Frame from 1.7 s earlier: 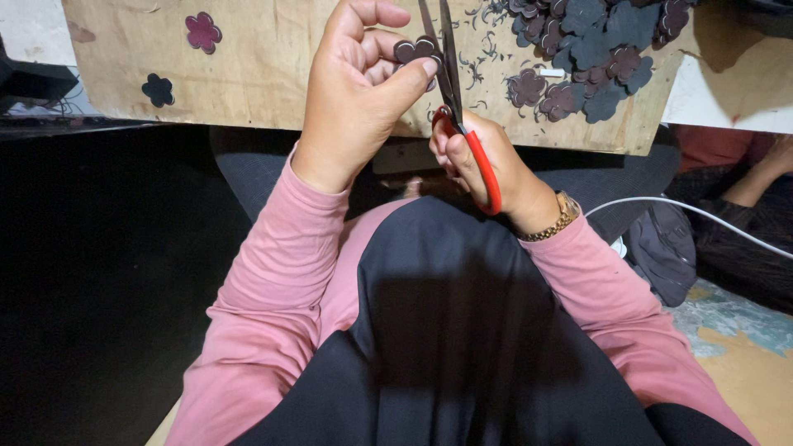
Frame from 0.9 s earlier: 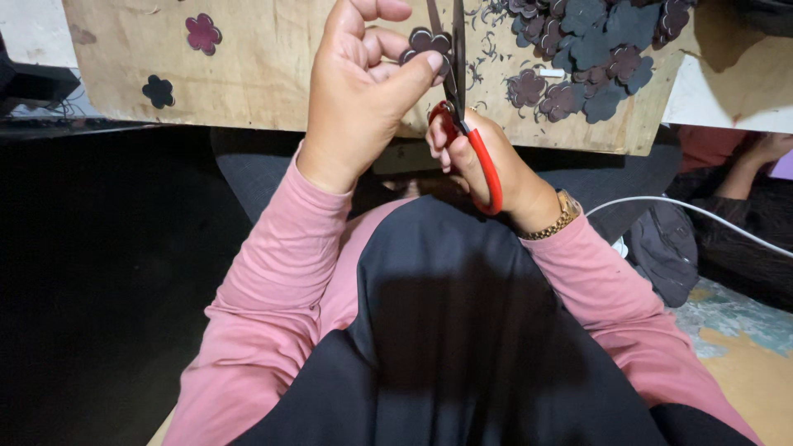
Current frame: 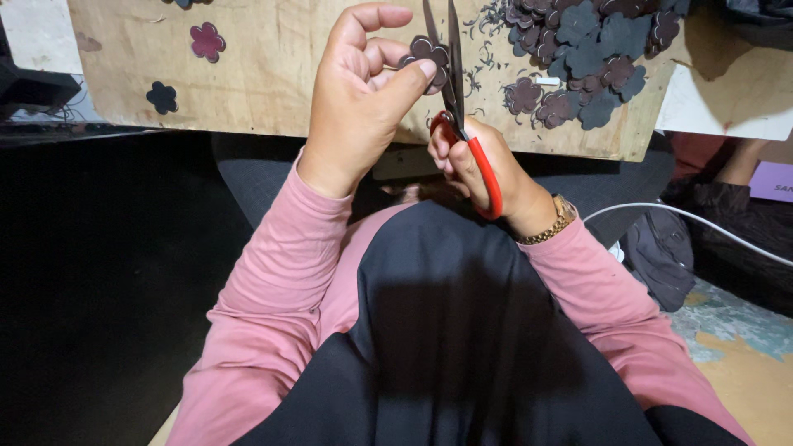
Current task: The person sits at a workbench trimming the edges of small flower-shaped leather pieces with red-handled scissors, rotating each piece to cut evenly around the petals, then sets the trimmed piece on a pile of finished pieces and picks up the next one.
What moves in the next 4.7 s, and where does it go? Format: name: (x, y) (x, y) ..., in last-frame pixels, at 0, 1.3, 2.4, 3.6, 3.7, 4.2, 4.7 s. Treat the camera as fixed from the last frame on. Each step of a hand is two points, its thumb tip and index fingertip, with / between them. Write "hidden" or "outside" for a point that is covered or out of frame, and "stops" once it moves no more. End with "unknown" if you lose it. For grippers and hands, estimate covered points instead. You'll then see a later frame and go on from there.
red-handled scissors: (458, 124) (450, 104) (465, 89) (496, 49) (492, 46) (491, 63) (497, 55)
dark brown leather flower: (425, 63) (434, 62) (447, 59) (416, 29) (414, 27) (410, 43) (413, 38)
left hand: (425, 69)/(402, 14) (438, 61)/(421, 23) (464, 52)/(453, 27) outside outside (422, 9)/outside (430, 20)/outside
right hand: (460, 151)/(441, 157) (442, 117)/(425, 115) (441, 93)/(430, 90) (501, 27)/(455, 50) (490, 21)/(447, 46) (472, 27)/(439, 47) (471, 27)/(449, 40)

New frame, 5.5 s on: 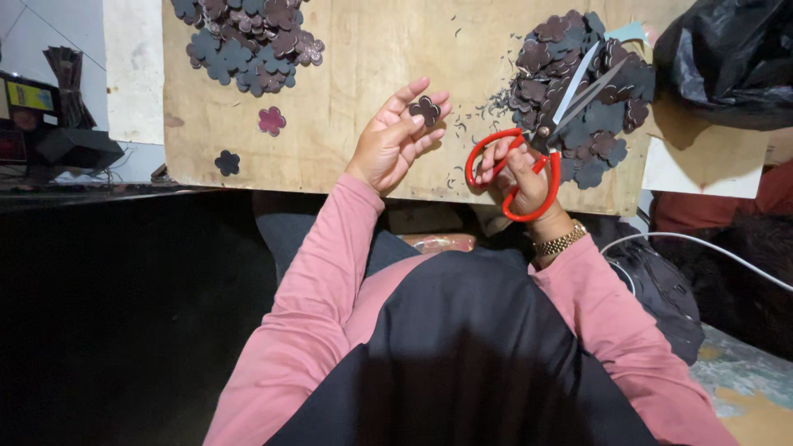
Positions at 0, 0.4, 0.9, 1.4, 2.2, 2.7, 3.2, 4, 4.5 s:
red-handled scissors: (543, 134) (549, 132) (552, 131) (539, 133) (542, 132) (510, 164) (530, 147) (493, 191) (494, 192)
dark brown leather flower: (425, 111) (427, 109) (428, 109) (424, 104) (453, 120) (469, 151) (469, 164) (482, 176) (484, 171)
left hand: (443, 88)/(449, 37) (448, 83)/(453, 35) (451, 79)/(458, 29) (441, 79)/(442, 40) (458, 117)/(457, 99) (463, 162)/(472, 143) (467, 163)/(470, 149) (476, 171)/(471, 165) (478, 168)/(472, 160)
right hand: (495, 104)/(476, 113) (502, 102)/(478, 112) (500, 98)/(477, 109) (498, 101)/(473, 117) (501, 126)/(489, 132) (487, 192)/(461, 172) (494, 182)/(489, 161) (470, 235)/(454, 186) (480, 239)/(452, 179)

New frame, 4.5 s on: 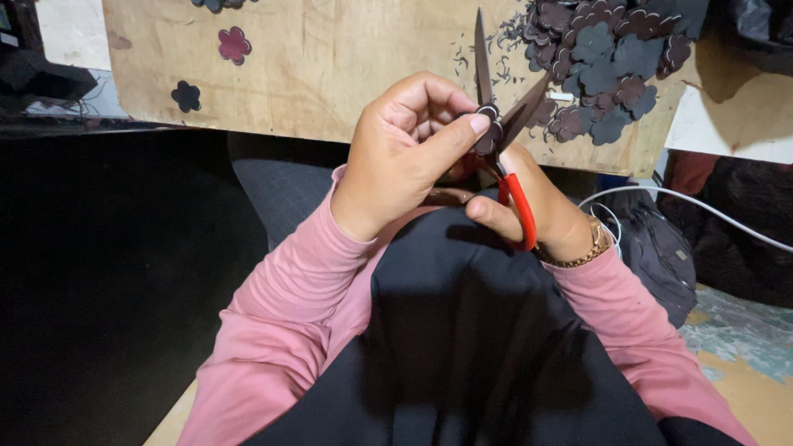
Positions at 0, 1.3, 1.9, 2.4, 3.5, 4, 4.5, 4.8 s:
red-handled scissors: (494, 156) (494, 139) (489, 140) (488, 138) (481, 148) stops
dark brown leather flower: (484, 129) (493, 112) (489, 111) (484, 108) (454, 107) (452, 107) (441, 107) (434, 99)
left hand: (477, 125)/(471, 113) (487, 111)/(477, 101) (482, 106)/(472, 101) (477, 107)/(467, 102) (461, 104)/(459, 88) (463, 105)/(458, 87) (453, 107)/(449, 88) (444, 103)/(430, 83)
right hand: (472, 215)/(445, 136) (481, 171)/(449, 128) (481, 174)/(452, 147) (476, 171)/(457, 161) (473, 185)/(453, 161) (482, 182)/(457, 170) (480, 182)/(461, 178) (479, 181)/(464, 182)

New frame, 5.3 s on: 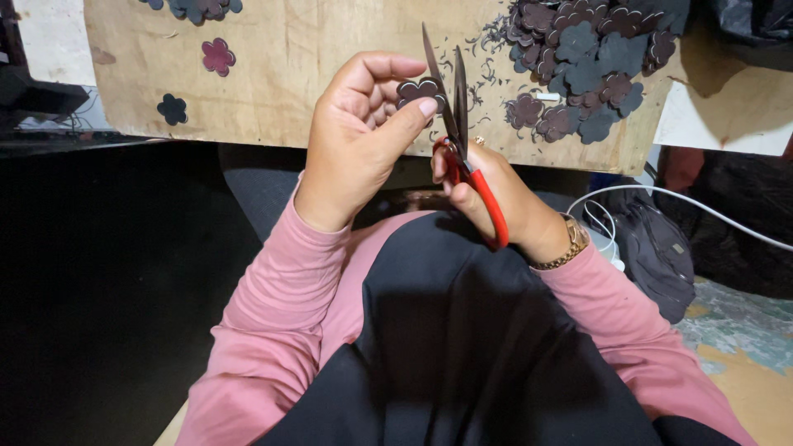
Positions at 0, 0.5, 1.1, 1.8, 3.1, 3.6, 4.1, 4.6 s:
red-handled scissors: (460, 152) (462, 149) (463, 152) (467, 155) (570, 96) (581, 92) (479, 134) (468, 150)
dark brown leather flower: (420, 99) (428, 100) (433, 100) (446, 124) (468, 116) (447, 102) (435, 99) (446, 118)
left hand: (427, 107)/(419, 68) (437, 107)/(416, 70) (432, 104)/(432, 87) (447, 119)/(441, 111) (457, 156)/(441, 57) (444, 109)/(435, 108) (431, 96)/(434, 82) (439, 112)/(441, 97)
right hand: (457, 194)/(440, 171) (458, 182)/(444, 173) (461, 192)/(432, 154) (463, 198)/(431, 163) (484, 125)/(501, 114) (494, 121)/(507, 116) (440, 174)/(444, 143) (438, 205)/(433, 160)

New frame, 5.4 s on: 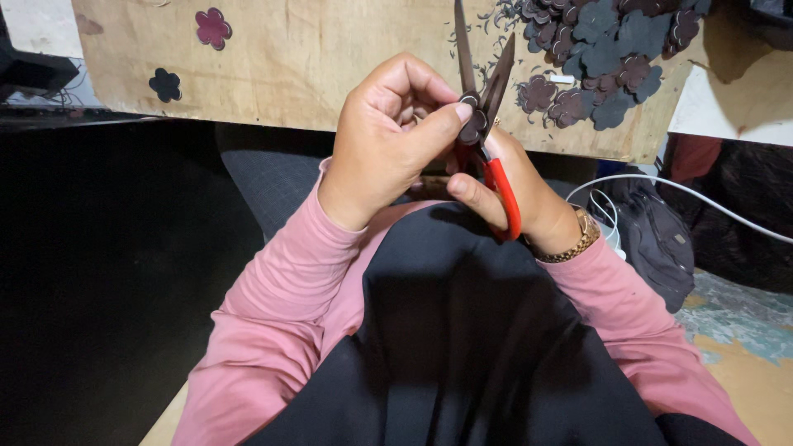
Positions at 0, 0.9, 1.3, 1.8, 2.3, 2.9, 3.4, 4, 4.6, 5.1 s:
red-handled scissors: (480, 141) (482, 138) (482, 134) (478, 135) (475, 135) (473, 137) stops
dark brown leather flower: (467, 119) (472, 109) (471, 104) (462, 103) (449, 102) (443, 99) (432, 94) (420, 87) (417, 80) (423, 76)
left hand: (460, 110)/(450, 98) (466, 102)/(452, 98) (463, 99)/(452, 92) (454, 98)/(446, 81) (448, 95)/(437, 66) (443, 95)/(427, 52) (436, 91)/(417, 48) (426, 84)/(404, 33) (420, 77)/(394, 26) (429, 78)/(390, 29)
right hand: (449, 190)/(438, 128) (466, 174)/(454, 154) (473, 165)/(455, 156) (470, 166)/(457, 159) (466, 166)/(455, 165) (468, 164)/(456, 169) (465, 166)/(454, 169) (459, 167)/(452, 171) (454, 169)/(455, 176) (468, 168)/(452, 173)

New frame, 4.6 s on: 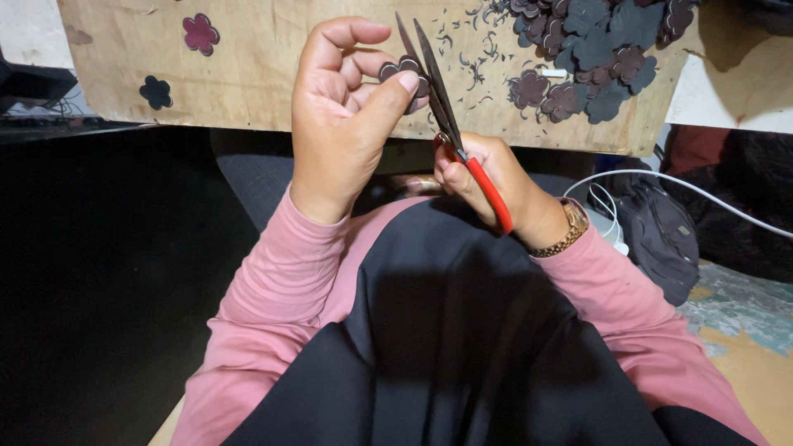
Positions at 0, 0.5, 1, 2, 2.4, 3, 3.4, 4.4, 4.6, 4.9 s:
red-handled scissors: (454, 140) (456, 138) (461, 135) (463, 137) (462, 141) (463, 145) (479, 119) (475, 109) (484, 95) (530, 80)
dark brown leather flower: (404, 83) (409, 79) (422, 84) (421, 75) (417, 75) (419, 73) (412, 57) (407, 55) (408, 45) (418, 58)
left hand: (407, 80)/(380, 29) (416, 81)/(375, 33) (430, 86)/(389, 35) (420, 82)/(377, 7) (416, 80)/(369, 3) (412, 78)/(365, 1) (399, 72)/(362, 2) (399, 57)/(400, 20) (410, 27)/(408, 0) (433, 36)/(431, 26)
right hand: (444, 171)/(447, 177) (456, 170)/(443, 174) (460, 170)/(445, 165) (461, 169)/(449, 169) (455, 171)/(446, 170) (455, 175)/(444, 164) (484, 155)/(445, 151) (465, 123)/(435, 130) (470, 100)/(438, 119) (521, 84)/(475, 81)

